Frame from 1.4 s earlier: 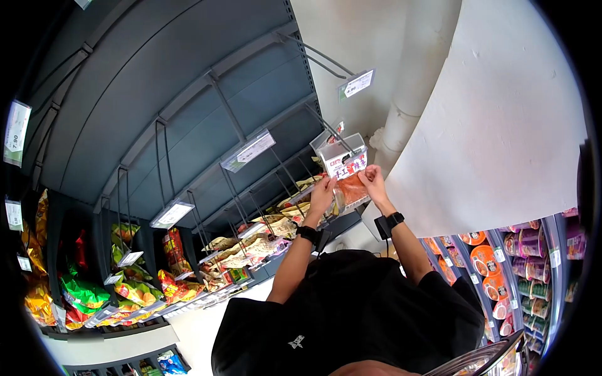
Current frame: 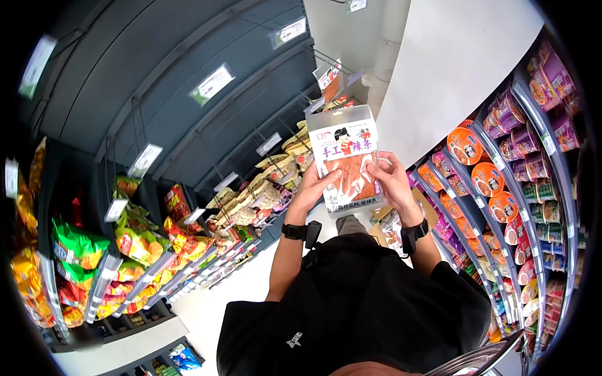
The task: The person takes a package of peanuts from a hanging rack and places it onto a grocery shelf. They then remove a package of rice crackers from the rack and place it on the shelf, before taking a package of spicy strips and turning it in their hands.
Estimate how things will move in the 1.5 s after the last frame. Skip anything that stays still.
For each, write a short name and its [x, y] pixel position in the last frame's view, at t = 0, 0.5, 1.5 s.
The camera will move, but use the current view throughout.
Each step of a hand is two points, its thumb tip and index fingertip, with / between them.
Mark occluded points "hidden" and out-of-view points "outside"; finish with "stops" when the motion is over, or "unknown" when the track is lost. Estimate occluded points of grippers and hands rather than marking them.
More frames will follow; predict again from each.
white and clear package of spicy strips: [347, 160] [319, 216] [389, 244]
left hand: [338, 169]/[336, 153] [311, 229]/[313, 219] [381, 257]/[379, 236]
right hand: [371, 164]/[374, 153] [344, 237]/[346, 217] [411, 256]/[411, 241]

